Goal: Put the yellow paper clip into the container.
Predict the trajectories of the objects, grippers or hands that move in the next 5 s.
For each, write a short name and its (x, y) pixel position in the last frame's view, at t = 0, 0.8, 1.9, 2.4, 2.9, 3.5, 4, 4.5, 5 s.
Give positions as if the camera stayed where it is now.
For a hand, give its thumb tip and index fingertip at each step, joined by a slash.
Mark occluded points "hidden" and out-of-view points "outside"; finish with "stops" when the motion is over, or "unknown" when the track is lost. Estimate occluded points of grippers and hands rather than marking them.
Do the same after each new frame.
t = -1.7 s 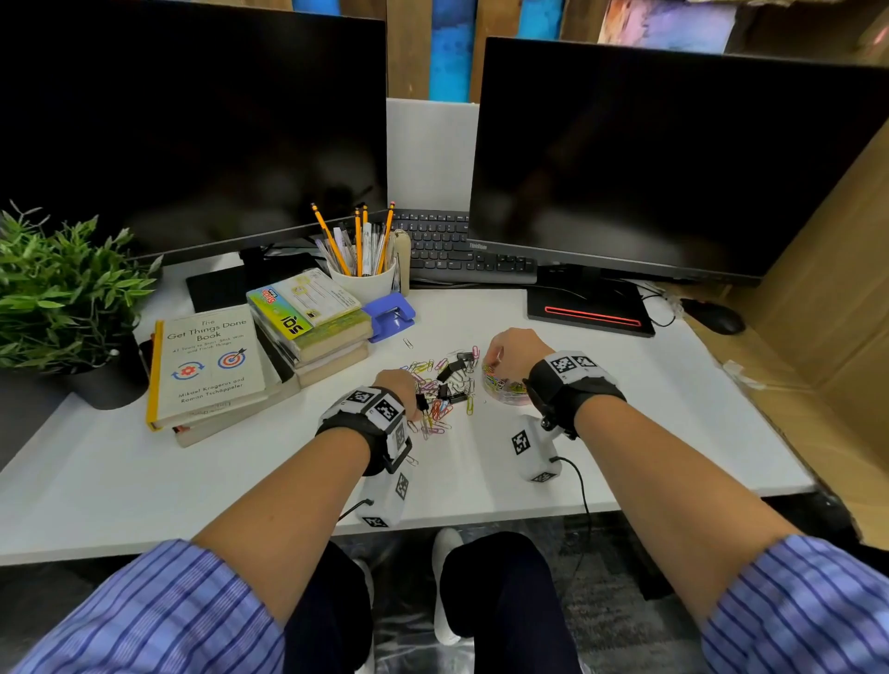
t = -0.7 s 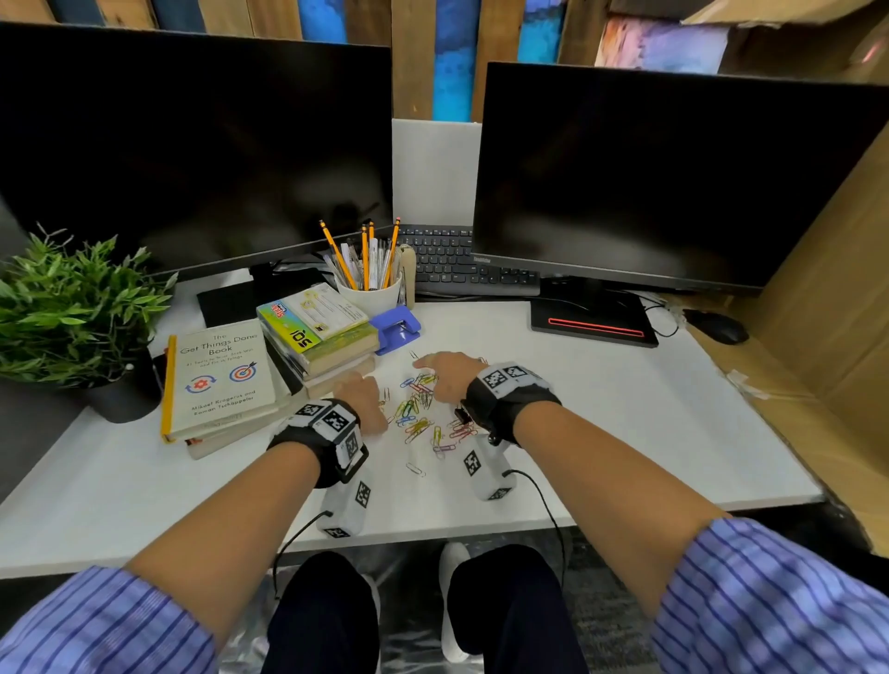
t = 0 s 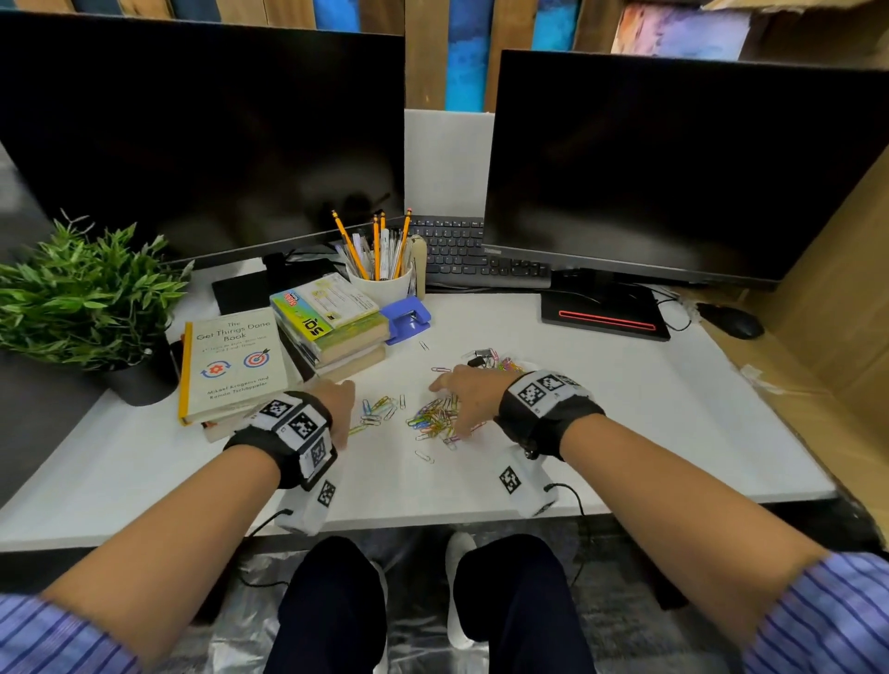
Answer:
clear round plastic container: (518, 368) (518, 368) (534, 380) (534, 378) (526, 383) (529, 389) (537, 385) stops
left hand: (345, 443)/(343, 397) (430, 415)/(423, 406) (440, 402)/(434, 390) (442, 400)/(434, 390) (441, 399)/(434, 388) (442, 401)/(438, 399) (517, 374)/(510, 370) (527, 385)/(538, 382) (482, 366)/(494, 364)
right hand: (461, 431)/(433, 387) (444, 412)/(435, 404) (552, 379)/(535, 375) (563, 355)/(539, 357) (535, 378)/(534, 375) (534, 372)/(534, 372) (554, 375)/(555, 385) (555, 376)/(556, 382) (564, 367)/(562, 382)

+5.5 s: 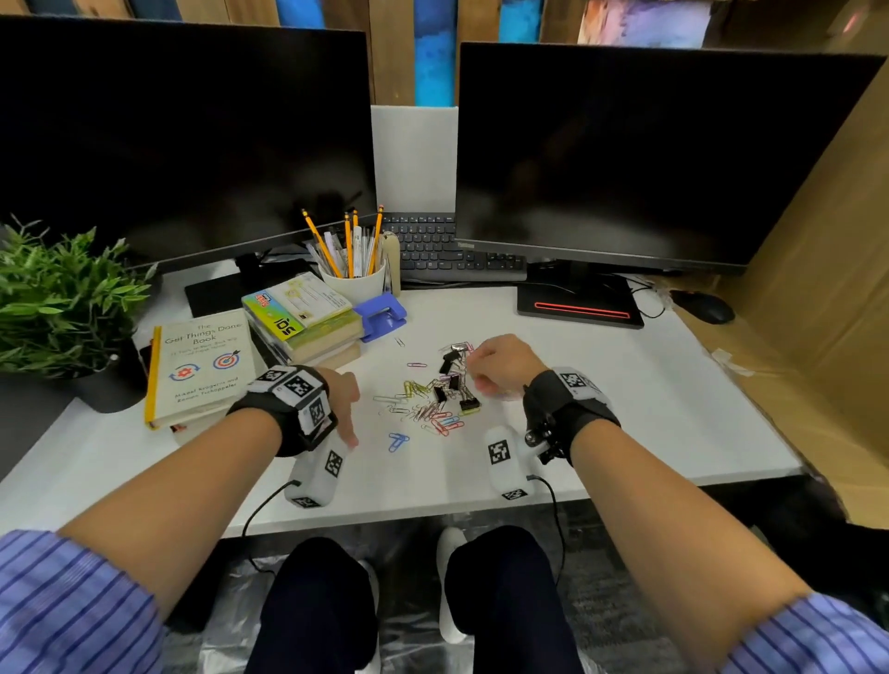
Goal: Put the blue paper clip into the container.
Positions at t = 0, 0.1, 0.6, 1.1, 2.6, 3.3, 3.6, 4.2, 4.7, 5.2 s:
blue paper clip: (397, 442) (397, 442) (403, 439) hidden (426, 374) hidden hidden hidden hidden hidden
left hand: (357, 456)/(352, 399) (346, 450)/(348, 401) (405, 452)/(392, 394) (407, 412)/(397, 400) (421, 384)/(415, 382) (503, 372)/(509, 367) (507, 369)/(515, 364) (516, 375)/(516, 368) (514, 374)/(516, 370) (421, 361)/(424, 349)
right hand: (478, 370)/(474, 376) (471, 402)/(471, 400) (428, 427)/(423, 401) (417, 413)/(413, 401) (526, 365)/(537, 348) (531, 364)/(530, 354) (526, 364)/(531, 355) (525, 373)/(531, 355) (534, 364)/(532, 354) (543, 365)/(540, 356)

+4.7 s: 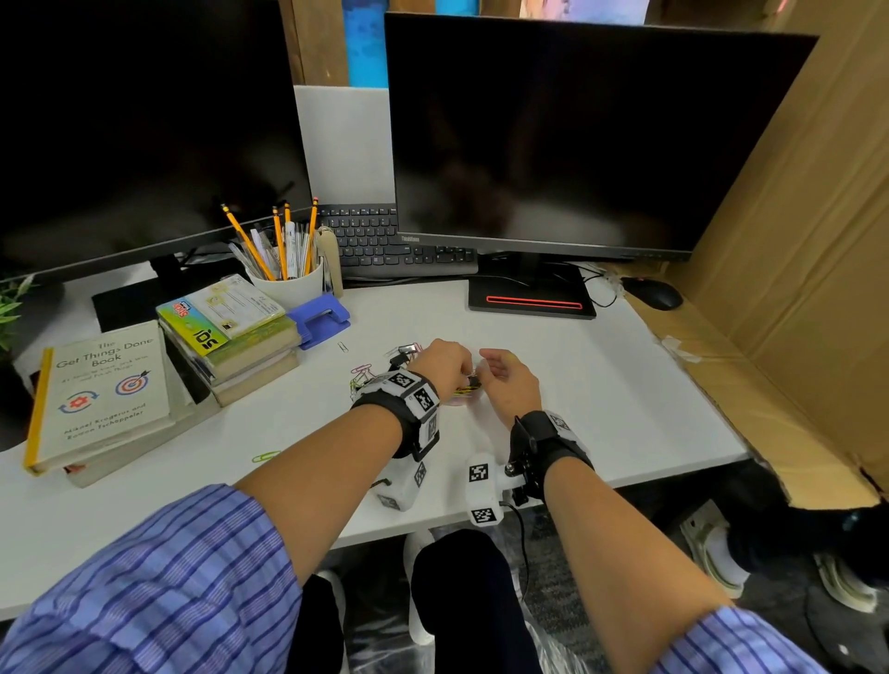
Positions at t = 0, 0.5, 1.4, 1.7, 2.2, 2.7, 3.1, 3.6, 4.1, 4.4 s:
left hand: (463, 376)/(466, 371) (363, 369)/(367, 355) (357, 407)/(346, 379) (380, 395)/(378, 368) (341, 369)/(344, 353) (348, 382)/(341, 369) (282, 382)/(278, 369) (362, 360)/(348, 333) (385, 392)/(373, 365) (412, 412)/(381, 377)
right hand: (484, 365)/(482, 353) (493, 365)/(491, 354) (393, 398)/(384, 388) (393, 393)/(388, 387) (377, 362)/(377, 357) (366, 371)/(367, 369) (300, 378)/(305, 372) (374, 349)/(368, 332) (393, 363)/(386, 366) (420, 378)/(396, 369)

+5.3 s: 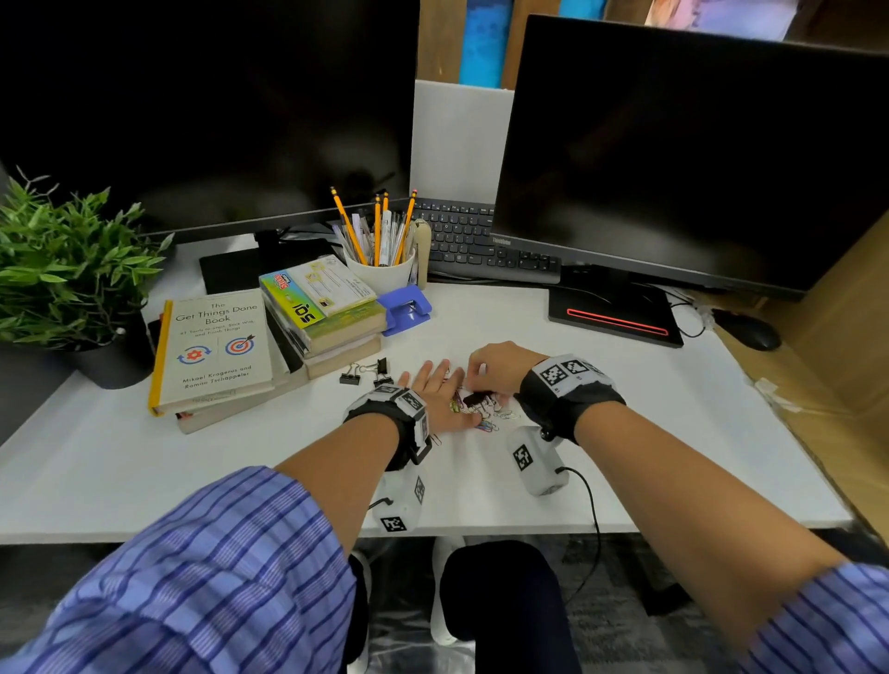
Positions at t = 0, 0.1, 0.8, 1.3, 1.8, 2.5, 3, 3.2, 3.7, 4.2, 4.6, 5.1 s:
bunch of colored paper clips: hidden hidden hidden hidden hidden hidden (448, 408) (451, 404) (463, 392) (443, 375) (437, 373) (436, 371)
black binder clip: (475, 399) (476, 395) (480, 372) (484, 356) (456, 340) stops
left hand: (486, 421)/(461, 373) (487, 424)/(460, 380) (480, 417)/(460, 365) (491, 414)/(456, 362) (468, 420)/(454, 364) (481, 430)/(466, 379) (432, 446)/(417, 384) (449, 433)/(436, 389) (455, 394)/(448, 381) (452, 377)/(453, 384) (447, 372)/(450, 384) (445, 372)/(445, 380)
right hand: (468, 384)/(473, 382) (464, 399)/(470, 384) (468, 389)/(470, 384) (458, 347)/(470, 347) (477, 327)/(476, 326) (482, 395)/(474, 389) (476, 438)/(484, 401) (461, 419)/(456, 392) (476, 394)/(466, 393) (475, 386)/(472, 388) (504, 349)/(497, 345) (550, 366)/(544, 365)

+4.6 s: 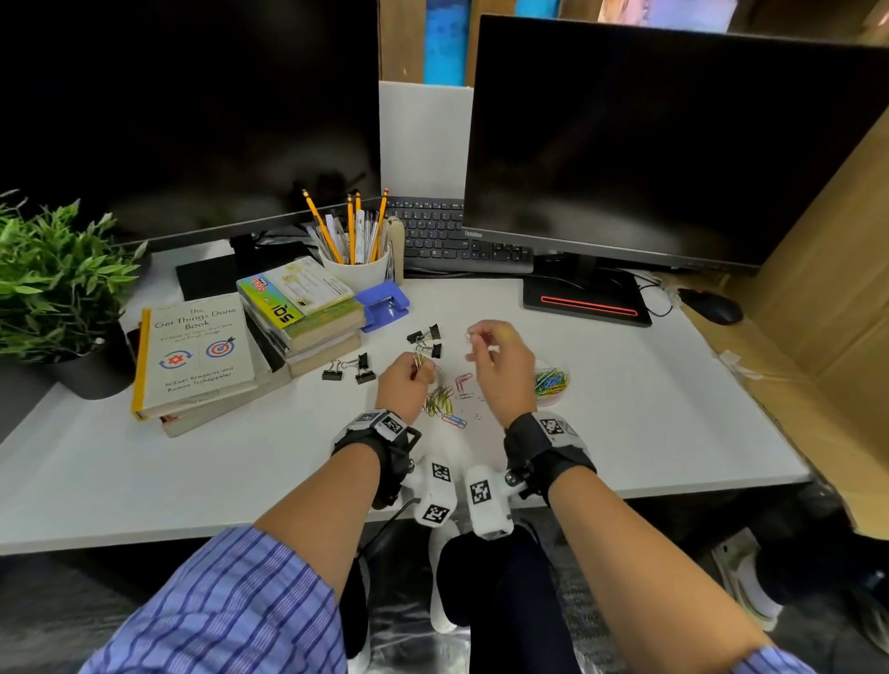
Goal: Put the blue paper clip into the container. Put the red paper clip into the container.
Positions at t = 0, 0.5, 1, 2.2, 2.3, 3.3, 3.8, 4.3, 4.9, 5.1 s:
clear round plastic container: (547, 381) (547, 381) (547, 381) (532, 394) (530, 396) (506, 413) (505, 411) (500, 409) (503, 411) (514, 415)
bunch of colored paper clips: (417, 364) (416, 363) (418, 361) (420, 359) (421, 358) (469, 367) hidden hidden hidden hidden
left hand: (426, 362)/(430, 374) (424, 362)/(425, 371) (426, 361)/(427, 370) (428, 360)/(428, 368) (429, 359)/(429, 367) (475, 358)/(468, 371) (463, 361)/(455, 371) (455, 423)/(434, 379) (493, 406)/(470, 352) (496, 410)/(475, 354)
right hand: (479, 336)/(471, 333) (525, 350)/(519, 350) (575, 349)/(558, 333) (554, 363)/(537, 353) (551, 367)/(533, 355) (521, 365)/(515, 355) (524, 363)/(516, 356) (507, 364)/(499, 368) (509, 374)/(501, 378) (521, 374)/(510, 371)

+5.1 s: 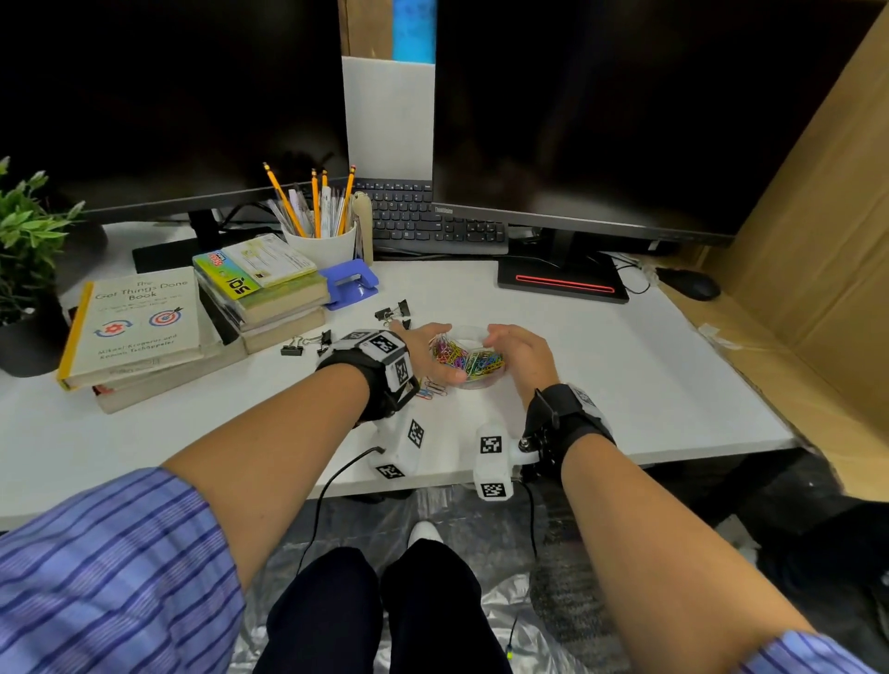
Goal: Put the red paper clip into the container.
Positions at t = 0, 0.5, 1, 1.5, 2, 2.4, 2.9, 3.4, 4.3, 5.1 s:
red paper clip: hidden hidden hidden (428, 373) (448, 340) hidden hidden hidden hidden hidden
left hand: (465, 381)/(444, 328) (422, 337)/(432, 335) (421, 397)/(426, 363) (415, 364)/(419, 359) (451, 333)/(446, 331) (486, 325)/(488, 325) (471, 312)/(492, 326) (462, 327)/(460, 327) (480, 336)/(496, 336) (462, 335)/(466, 329)
right hand: (490, 343)/(480, 340) (509, 340)/(499, 329) (511, 338)/(497, 330) (512, 337)/(497, 329) (511, 331)/(497, 328) (520, 326)/(495, 327) stops

